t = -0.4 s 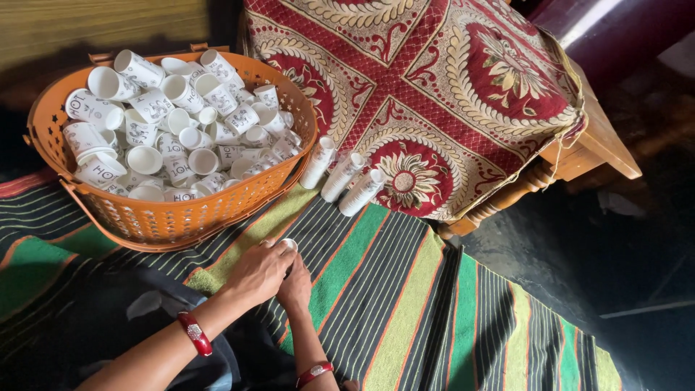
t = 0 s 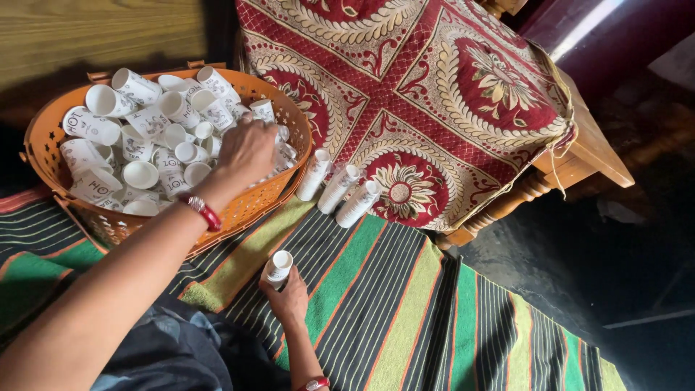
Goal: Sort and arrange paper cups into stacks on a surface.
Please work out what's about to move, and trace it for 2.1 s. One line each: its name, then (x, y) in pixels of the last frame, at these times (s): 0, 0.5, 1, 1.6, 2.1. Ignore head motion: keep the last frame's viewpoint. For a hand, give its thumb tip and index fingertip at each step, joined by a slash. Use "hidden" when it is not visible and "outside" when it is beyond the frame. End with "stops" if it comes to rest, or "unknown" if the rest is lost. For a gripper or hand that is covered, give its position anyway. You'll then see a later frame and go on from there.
white printed paper cup: (243, 131) (253, 127) (263, 122) (284, 238) (289, 256)
left hand: (260, 153)/(266, 138) (234, 144)/(240, 125) (269, 146)/(248, 110) (292, 253)/(281, 225) (293, 268)/(295, 237)

